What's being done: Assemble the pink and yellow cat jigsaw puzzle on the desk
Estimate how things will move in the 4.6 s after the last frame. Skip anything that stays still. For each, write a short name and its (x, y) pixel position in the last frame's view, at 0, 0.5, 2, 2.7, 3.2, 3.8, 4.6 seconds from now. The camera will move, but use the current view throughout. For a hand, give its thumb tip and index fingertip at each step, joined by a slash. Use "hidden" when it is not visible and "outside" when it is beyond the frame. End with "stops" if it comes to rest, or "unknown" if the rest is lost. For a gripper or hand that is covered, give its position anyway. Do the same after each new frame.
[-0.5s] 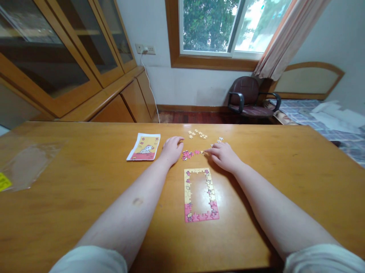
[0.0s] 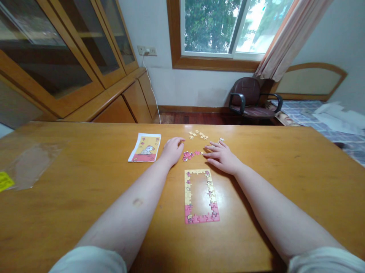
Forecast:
yellow puzzle piece: (202, 152) (203, 142) stops
left hand: (181, 144)/(185, 141) (172, 143)/(177, 139) (182, 144)/(184, 141) (182, 144)/(183, 141) (182, 144)/(183, 142) (181, 144)/(183, 142) (181, 144)/(186, 143)
right hand: (208, 159)/(204, 155) (206, 157)/(203, 145) (232, 138)/(228, 150) (225, 140)/(222, 142) (227, 140)/(223, 148) (225, 141)/(220, 149) (215, 148)/(212, 150)

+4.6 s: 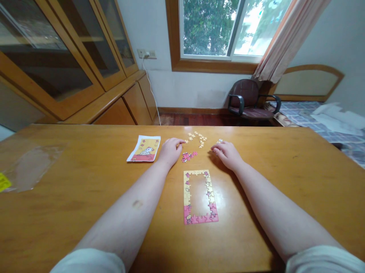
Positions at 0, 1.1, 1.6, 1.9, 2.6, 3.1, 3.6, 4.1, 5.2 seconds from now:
cat picture reference sheet: (145, 149) (145, 149) (152, 158) (155, 161) stops
pink and white puzzle piece: hidden hidden hidden hidden hidden (183, 160) (188, 156) (198, 174) (199, 179)
left hand: (180, 145)/(185, 144) (166, 158)/(164, 151) (168, 174)/(167, 167) (173, 177)/(170, 172) (185, 161)/(182, 159) (182, 161)/(182, 161) (186, 158)/(185, 159) (202, 178)/(200, 178) (196, 182)/(198, 183)
right hand: (214, 149)/(211, 151) (201, 165)/(195, 155) (203, 163)/(197, 156) (203, 163)/(198, 157) (204, 161)/(198, 157) (204, 161)/(198, 157) (205, 157)/(203, 157) (199, 175)/(200, 177) (199, 179)/(201, 178)

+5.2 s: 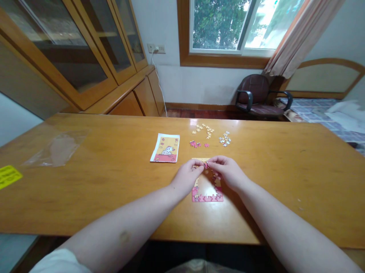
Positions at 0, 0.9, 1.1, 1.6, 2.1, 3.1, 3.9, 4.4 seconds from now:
pink and white puzzle piece: (206, 165) (204, 170) (204, 170) (201, 180) (199, 181) (202, 181) (203, 179) (206, 181)
left hand: (203, 168)/(205, 169) (231, 247)/(225, 204) (230, 242)/(224, 203) (231, 241)/(225, 203) stops
right hand: (206, 164)/(208, 165) (206, 171)/(207, 173) (206, 170)/(207, 172) (203, 181)/(201, 180) (202, 180)/(203, 183) (207, 178)/(206, 179) (209, 177)/(204, 178) (210, 178)/(204, 179)

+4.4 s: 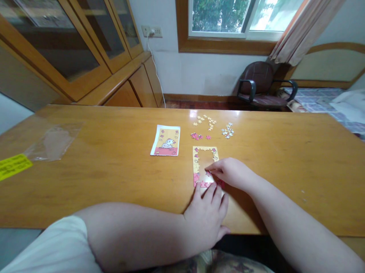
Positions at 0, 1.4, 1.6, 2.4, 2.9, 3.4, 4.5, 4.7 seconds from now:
right hand: (212, 170)/(206, 171) (213, 173)/(217, 176) (215, 176)/(219, 179) (218, 174)/(221, 177) (216, 174)/(220, 177) (217, 174)/(219, 177) (210, 143)/(206, 143) (202, 136)/(199, 133)

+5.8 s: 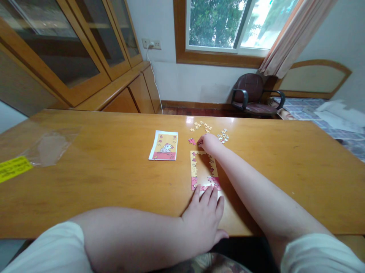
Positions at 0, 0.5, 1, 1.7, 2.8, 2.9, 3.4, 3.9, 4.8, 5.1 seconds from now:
pink and white puzzle piece: (199, 143) (199, 154) (198, 176) stops
pink and white puzzle piece: hidden hidden hidden hidden hidden hidden hidden (192, 141) (191, 141) (192, 133)
right hand: (200, 146)/(198, 144) (201, 156)/(199, 154) (201, 177)/(198, 176) (200, 177)/(197, 173) (203, 172)/(200, 174) (202, 163)/(201, 166) (191, 144)/(191, 141) (195, 139)/(195, 139) (192, 142)/(192, 142) (192, 133)/(192, 132)

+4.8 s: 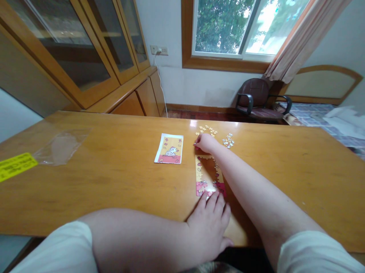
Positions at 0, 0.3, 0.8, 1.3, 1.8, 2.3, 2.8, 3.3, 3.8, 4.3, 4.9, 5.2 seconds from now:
pink and white puzzle piece: (196, 144) (197, 136) (210, 175) (207, 183) (207, 184) (209, 184) (211, 184) (211, 183) stops
left hand: (238, 243)/(229, 203) (237, 243)/(230, 204) (237, 242)/(229, 204) (237, 244)/(229, 205) (237, 238)/(227, 203) (219, 224)/(212, 212) (209, 182)/(207, 180) (211, 186)/(210, 183) (205, 178)/(205, 179) (206, 180)/(204, 180) (199, 159)/(198, 148) (194, 155)/(192, 151)
right hand: (197, 146)/(197, 145) (197, 137)/(197, 135) (213, 176)/(210, 176) (210, 181)/(212, 185) (210, 180)/(211, 181) (216, 185)/(215, 185) (219, 185)/(219, 183) (218, 184)/(219, 184) (216, 182)/(218, 182) (213, 183)/(217, 181) (211, 158)/(211, 147) (215, 152)/(215, 151)

